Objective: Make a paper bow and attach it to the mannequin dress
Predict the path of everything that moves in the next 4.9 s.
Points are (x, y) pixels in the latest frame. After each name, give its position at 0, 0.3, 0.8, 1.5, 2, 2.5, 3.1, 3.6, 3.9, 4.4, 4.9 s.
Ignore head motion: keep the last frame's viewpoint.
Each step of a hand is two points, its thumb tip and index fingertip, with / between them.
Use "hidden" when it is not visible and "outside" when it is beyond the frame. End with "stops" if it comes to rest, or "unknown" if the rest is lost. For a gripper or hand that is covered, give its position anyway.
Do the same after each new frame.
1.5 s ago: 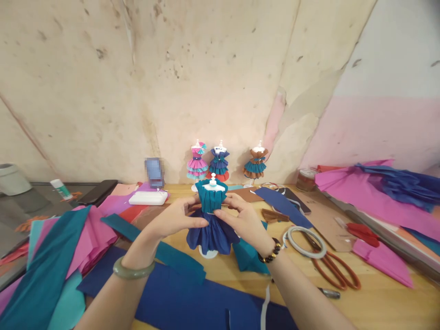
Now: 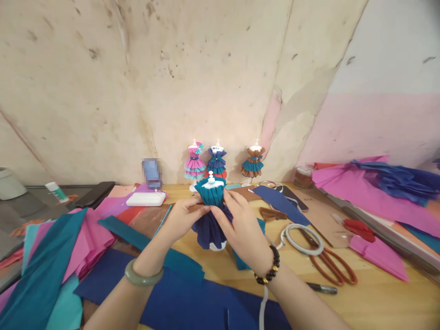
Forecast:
mini mannequin with teal and navy dress: (212, 211) (212, 208) (211, 208) (211, 207) (206, 204) stops
left hand: (211, 206)/(215, 205) (210, 205)/(215, 200) (209, 204)/(213, 198) (209, 204)/(212, 198) (202, 200)/(206, 197) (203, 198)/(205, 190) (200, 205)/(203, 196) (197, 207)/(206, 195) (199, 211)/(202, 186) (199, 211)/(206, 200) (208, 201)/(212, 194)
right hand: (215, 206)/(213, 194) (219, 203)/(214, 197) (221, 201)/(219, 189) (223, 199)/(219, 186) (220, 202)/(219, 189) (216, 206)/(210, 197) (214, 210)/(211, 191) (216, 211)/(212, 189) (214, 214)/(212, 190) (218, 211)/(209, 193) (219, 201)/(216, 191)

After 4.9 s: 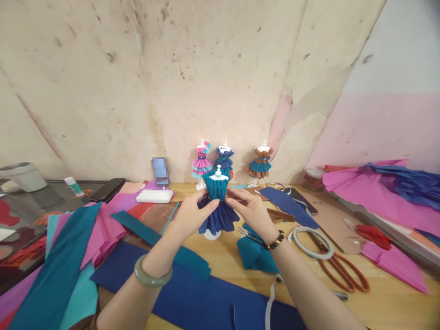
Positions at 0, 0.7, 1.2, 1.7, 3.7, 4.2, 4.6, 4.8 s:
mini mannequin with teal and navy dress: (217, 202) (216, 199) (217, 199) (219, 199) (206, 193) stops
small black snips: (250, 235) (250, 235) (250, 235) (250, 235) (250, 235) (250, 235) (259, 238) (258, 234)
left hand: (216, 199)/(220, 192) (212, 197)/(210, 200) (211, 203)/(210, 193) (202, 203)/(209, 191) (206, 220)/(203, 211) (204, 220)/(203, 210) (184, 234)/(183, 241) (204, 243)/(206, 245)
right hand: (226, 199)/(223, 190) (220, 196)/(218, 201) (220, 196)/(218, 202) (227, 196)/(222, 192) (262, 220)/(252, 217) (266, 238)/(266, 245) (261, 239)/(254, 239) (258, 236)/(251, 227)

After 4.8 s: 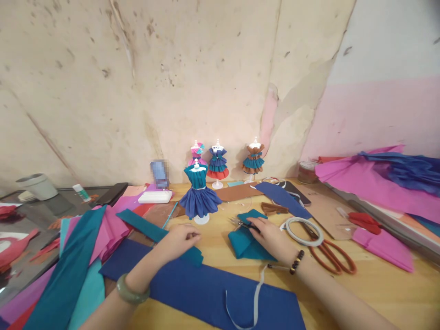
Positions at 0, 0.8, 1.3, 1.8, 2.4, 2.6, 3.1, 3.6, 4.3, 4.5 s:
small black snips: (244, 224) (260, 210) (263, 221) stops
folded teal paper piece: (247, 239) (235, 231) (229, 234) (216, 229) stops
short navy paper piece: (283, 199) (283, 199) (283, 199) (278, 196) (243, 220) (235, 230) (227, 233) (225, 230) (223, 231) (226, 236)
left hand: (200, 236)/(202, 239) (213, 230)/(212, 233) (211, 233)/(210, 230) (233, 255)/(236, 240) (228, 249)/(229, 227) (232, 259)/(239, 232) (224, 241)/(233, 236) (228, 234)/(235, 237) (220, 225)/(221, 231) (225, 229)/(226, 236)
right hand: (252, 228)/(246, 220) (271, 211)/(265, 209) (285, 208)/(280, 206) (298, 208)/(296, 207) (254, 236)/(248, 228) (239, 256)/(231, 248) (239, 250)/(238, 229) (242, 246)/(238, 231) (241, 244)/(240, 226) (238, 250)/(237, 228)

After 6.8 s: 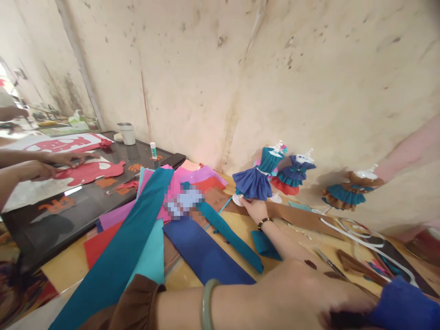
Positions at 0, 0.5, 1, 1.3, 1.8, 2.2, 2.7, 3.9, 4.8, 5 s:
mini mannequin with teal and navy dress: (261, 174) (242, 165) (244, 160) stops
short navy paper piece: (407, 304) (358, 256) (262, 217) (274, 224) (259, 213) (255, 214) (250, 210) (262, 218) stops
white tape backing strip: outside outside outside outside outside (289, 321) outside outside outside outside
left hand: outside (346, 297)/(354, 290) (264, 201)/(266, 203) (264, 198)/(261, 197) (243, 197)/(238, 197) (236, 198)/(229, 201) (236, 200)/(228, 199) (312, 265)/(322, 272) (300, 251)/(330, 235) (302, 252)/(332, 234)
right hand: (242, 201)/(245, 198) (232, 189)/(234, 186) (248, 193)/(247, 193) (276, 230)/(257, 218) (303, 234)/(294, 221) (316, 305)/(303, 302) (333, 327)/(322, 315) (383, 288)/(364, 281) (327, 269)/(330, 269) (324, 270)/(329, 271)

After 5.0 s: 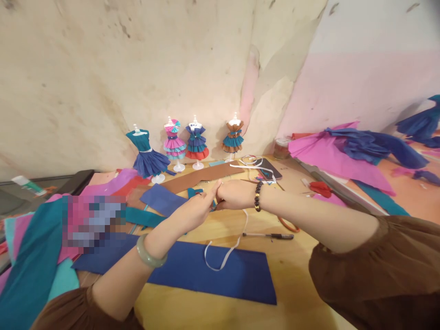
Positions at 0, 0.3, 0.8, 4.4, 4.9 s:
white tape backing strip: (231, 250) (230, 250) (225, 238) hidden hidden
smartphone: (97, 222) (97, 222) hidden hidden (126, 160)
left hand: (206, 205)/(217, 181) (205, 203)/(213, 178) (184, 167)/(169, 133) unknown
right hand: (216, 209)/(222, 207) (222, 201)/(225, 200) (228, 194)/(223, 186) unknown

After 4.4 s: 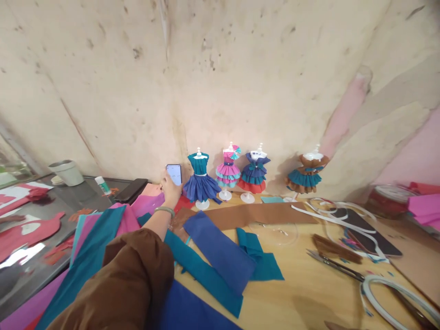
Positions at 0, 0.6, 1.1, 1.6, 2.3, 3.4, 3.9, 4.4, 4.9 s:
short navy paper piece: (219, 249) (219, 249) (218, 247) (245, 243) hidden (322, 293) (322, 293) (321, 287) (270, 272)
long teal paper strip: (196, 266) (196, 266) (196, 266) (185, 258) (206, 323) (201, 314) (139, 224) (144, 246) (144, 246)
long wide navy paper strip: (192, 312) (192, 312) (192, 312) (192, 312) (192, 312) outside (169, 262) (168, 292) (168, 292)

